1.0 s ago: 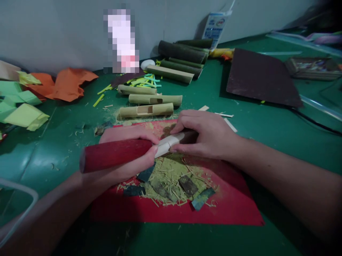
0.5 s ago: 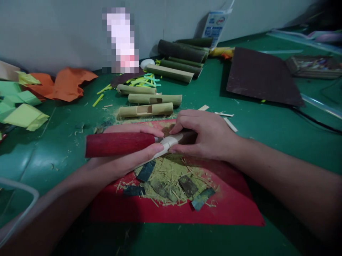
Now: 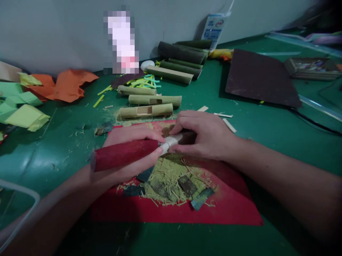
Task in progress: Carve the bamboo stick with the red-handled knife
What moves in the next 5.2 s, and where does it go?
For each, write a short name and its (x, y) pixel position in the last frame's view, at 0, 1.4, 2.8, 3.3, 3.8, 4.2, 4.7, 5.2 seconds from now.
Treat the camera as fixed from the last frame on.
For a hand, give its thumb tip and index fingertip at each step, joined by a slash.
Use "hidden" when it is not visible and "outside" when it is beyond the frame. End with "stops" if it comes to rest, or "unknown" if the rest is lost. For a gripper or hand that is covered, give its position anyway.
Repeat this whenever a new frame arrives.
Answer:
red-handled carving knife: (128, 152) (128, 144) (127, 146) (120, 148) (120, 148) (121, 144) (119, 147) (106, 142)
long pale scored bamboo stick: (163, 148) (163, 148) (162, 148) (160, 149) (160, 149) (160, 148) (160, 149) (156, 150)
left hand: (163, 147)/(166, 146) (165, 147)/(166, 139) (162, 145)/(164, 145) (157, 143)/(159, 146) (154, 143)/(153, 148) (158, 145)/(158, 139) (157, 146)/(158, 147) (150, 144)/(148, 145)

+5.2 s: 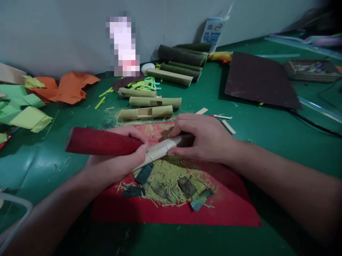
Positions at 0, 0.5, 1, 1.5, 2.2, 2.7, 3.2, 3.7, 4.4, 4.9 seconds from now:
red-handled carving knife: (108, 143) (121, 147) (124, 170) (132, 195) (128, 134) (126, 138) (124, 143) (132, 134) (120, 151) (115, 150)
long pale scored bamboo stick: (157, 151) (163, 152) (164, 152) (164, 151) (159, 155) (159, 153) (158, 155) (158, 155) (157, 152) (157, 152)
left hand: (151, 145)/(149, 146) (157, 153)/(159, 148) (162, 162)/(162, 156) (160, 165)/(166, 160) (157, 148)/(154, 146) unknown
right hand: (169, 150)/(174, 139) (172, 153)/(177, 142) (172, 153)/(176, 143) (171, 153)/(176, 143) (171, 155)/(178, 143) (170, 154)/(175, 142) (171, 154)/(179, 144) (170, 154)/(179, 144) (169, 152)/(172, 142) (171, 148)/(168, 141)

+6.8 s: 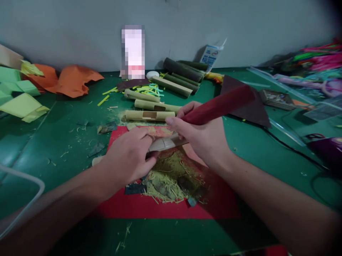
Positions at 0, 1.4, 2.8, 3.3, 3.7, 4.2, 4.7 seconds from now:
red-handled carving knife: (213, 110) (203, 118) (185, 111) (183, 108) (182, 112) (186, 105) (183, 113)
left hand: (154, 150)/(154, 144) (152, 150)/(158, 139) (153, 149)/(158, 134) (154, 148)/(157, 135) (153, 146)/(158, 136) (154, 146)/(157, 134) (154, 144)/(155, 141)
right hand: (168, 117)/(179, 121) (167, 122)/(173, 127) (161, 121)/(164, 125) (161, 120)/(163, 125) (159, 122)/(162, 126) (163, 120)/(165, 124) (158, 123)/(162, 126)

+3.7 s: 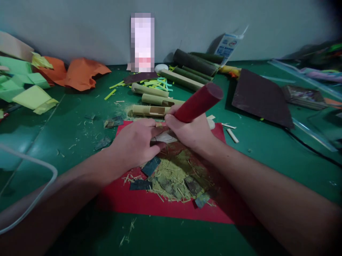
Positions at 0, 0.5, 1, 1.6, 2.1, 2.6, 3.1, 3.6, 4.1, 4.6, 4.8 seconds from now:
red-handled carving knife: (194, 107) (198, 100) (195, 109) (199, 100) (195, 99) (194, 99) (194, 100) (193, 99) (194, 98) (193, 100) (198, 98)

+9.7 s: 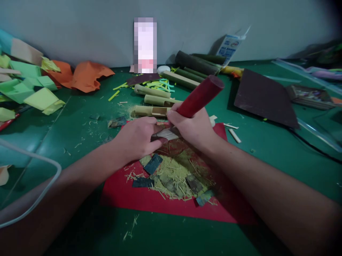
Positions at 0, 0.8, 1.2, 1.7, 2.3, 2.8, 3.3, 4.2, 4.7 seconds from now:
red-handled carving knife: (196, 101) (195, 100) (202, 102) (194, 102) (204, 98) (195, 103) (201, 102) (197, 105) (201, 102)

